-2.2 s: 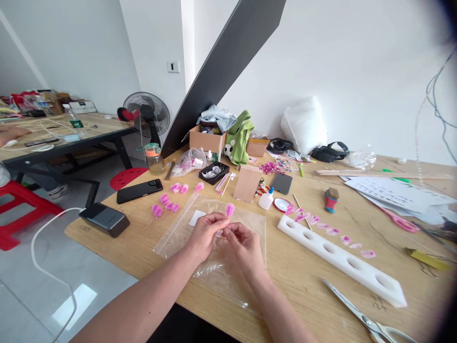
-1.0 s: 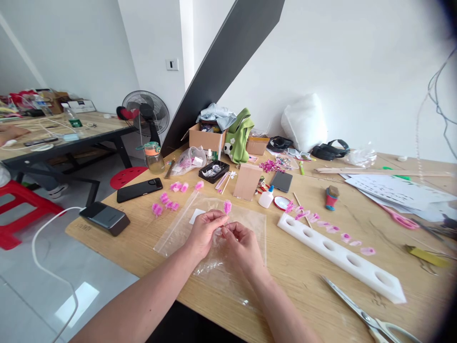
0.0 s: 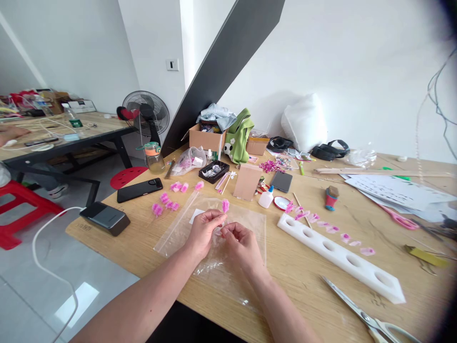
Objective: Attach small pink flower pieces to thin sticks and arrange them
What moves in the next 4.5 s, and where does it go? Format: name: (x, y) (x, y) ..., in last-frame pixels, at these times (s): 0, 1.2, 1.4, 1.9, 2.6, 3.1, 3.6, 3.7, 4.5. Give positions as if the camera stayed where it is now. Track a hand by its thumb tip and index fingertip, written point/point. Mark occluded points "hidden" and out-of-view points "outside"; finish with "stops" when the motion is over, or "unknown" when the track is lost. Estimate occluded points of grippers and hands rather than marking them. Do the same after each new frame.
pink flower piece on a thin stick: (226, 207) (205, 195) (204, 195) (209, 197) (211, 197) (207, 196) (205, 196) stops
left hand: (227, 217)/(225, 219) (207, 202)/(206, 204) (207, 202)/(205, 204) (208, 204)/(208, 205) (210, 205)/(210, 206) (207, 204)/(206, 206) (203, 203)/(203, 204) stops
right hand: (223, 229)/(221, 234) (257, 214)/(254, 221) (258, 215)/(256, 222) (254, 218)/(254, 230) (252, 220)/(253, 232) (249, 219)/(250, 232) (258, 218)/(257, 232) (258, 217)/(257, 232) (249, 219)/(250, 234)

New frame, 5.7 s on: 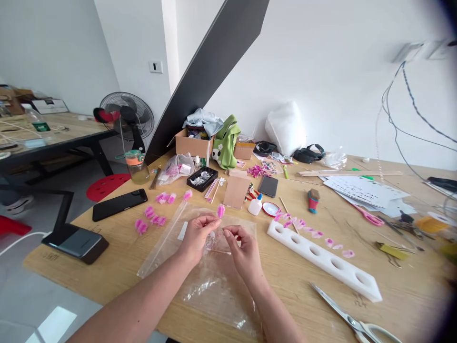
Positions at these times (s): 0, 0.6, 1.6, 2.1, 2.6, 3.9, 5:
pink flower piece on a thin stick: (221, 212) (223, 217) (227, 218) (229, 219) (239, 216) (324, 230) (312, 233)
left hand: (221, 222)/(219, 223) (224, 226)/(223, 229) (227, 229)/(225, 230) (227, 229)/(226, 231) (232, 235)/(230, 238) (232, 235)/(231, 234) (231, 235)/(232, 238)
right hand: (226, 231)/(223, 233) (223, 236)/(220, 243) (224, 233)/(222, 236) (225, 233)/(222, 237) (232, 229)/(231, 233) (310, 230)/(305, 232) (293, 234)/(289, 235)

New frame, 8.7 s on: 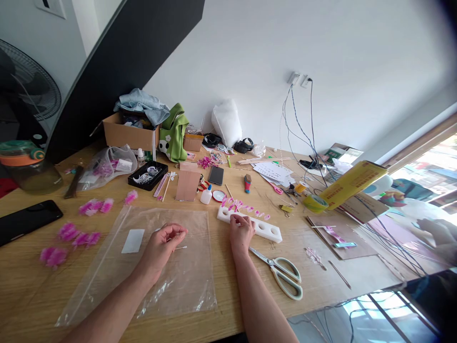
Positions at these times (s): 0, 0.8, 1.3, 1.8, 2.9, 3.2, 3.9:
right hand: (233, 217)/(230, 217) (233, 218)/(230, 218) (233, 217)/(231, 219) (233, 219)/(230, 219) (233, 220)/(230, 220) (234, 221)/(233, 217) (275, 222)/(276, 220)

